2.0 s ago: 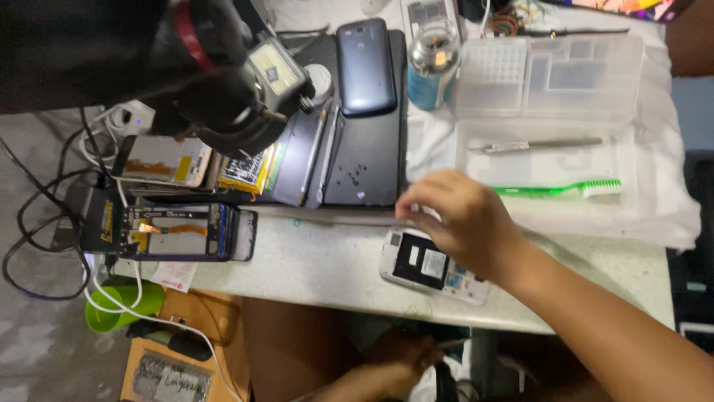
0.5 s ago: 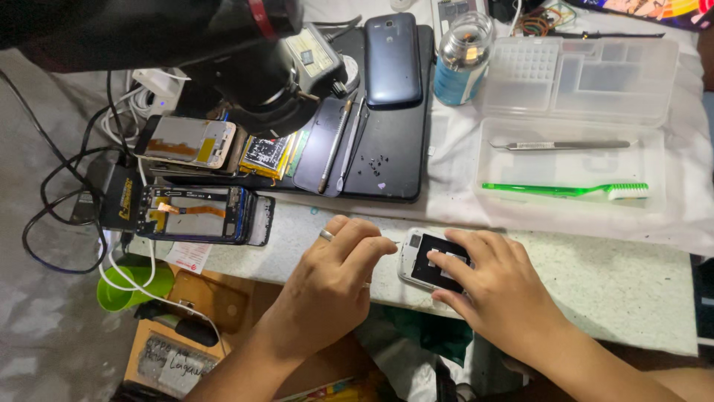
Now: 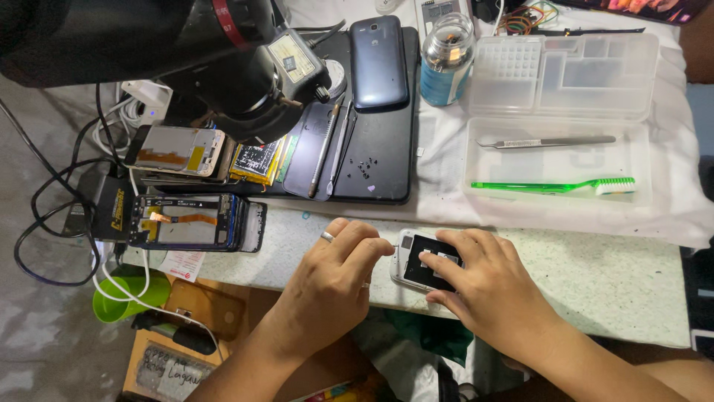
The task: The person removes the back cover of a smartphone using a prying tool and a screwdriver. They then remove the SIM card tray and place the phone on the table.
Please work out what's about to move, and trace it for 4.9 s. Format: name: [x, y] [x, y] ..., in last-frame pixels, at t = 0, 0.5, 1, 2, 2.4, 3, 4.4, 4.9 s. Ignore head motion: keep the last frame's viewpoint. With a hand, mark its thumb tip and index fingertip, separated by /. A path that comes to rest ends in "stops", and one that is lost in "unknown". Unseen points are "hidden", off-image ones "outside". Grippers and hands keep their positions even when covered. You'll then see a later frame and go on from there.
left hand: [370, 256]/[385, 247] [376, 254]/[392, 245] [377, 247]/[389, 239] [409, 277]/[405, 267] [405, 271]/[398, 261] [403, 261]/[403, 247] [395, 263]/[405, 243] [390, 262]/[404, 242]
right hand: [430, 299]/[426, 254] [412, 289]/[408, 247] [410, 285]/[402, 245] [422, 283]/[422, 258] [419, 284]/[418, 256] [415, 284]/[417, 257] [402, 272]/[409, 255] [401, 268]/[408, 257]

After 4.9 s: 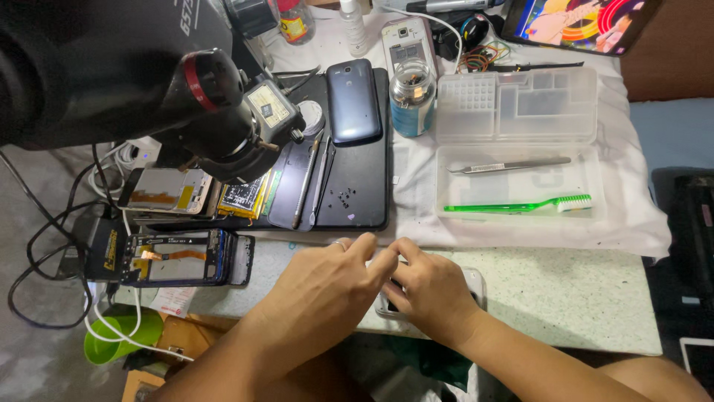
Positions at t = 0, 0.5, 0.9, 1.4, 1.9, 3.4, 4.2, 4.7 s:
left hand: [367, 282]/[379, 262] [363, 281]/[377, 254] [359, 280]/[365, 266] [349, 287]/[354, 281] [352, 276]/[369, 261] [377, 265]/[380, 259] [384, 270]/[389, 260] [381, 266]/[389, 252]
right hand: [382, 288]/[388, 277] [382, 289]/[384, 277] [380, 289]/[383, 276] [379, 280]/[383, 272] [408, 254]/[411, 250] [403, 273]/[401, 270] [402, 271]/[407, 269] [400, 262]/[400, 252]

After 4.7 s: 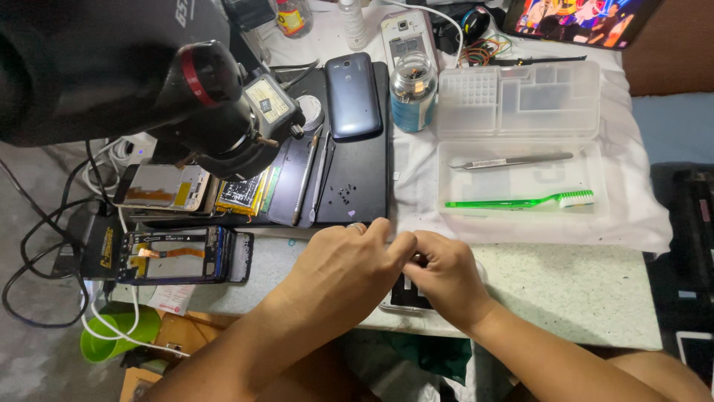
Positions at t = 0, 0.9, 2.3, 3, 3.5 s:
left hand: [384, 266]/[392, 251] [390, 255]/[392, 247] [378, 254]/[377, 246] [362, 266]/[363, 257] [328, 289]/[315, 287]
right hand: [403, 261]/[402, 251] [398, 261]/[397, 241] [392, 263]/[394, 241] [390, 269]/[384, 240] [392, 257]/[385, 231]

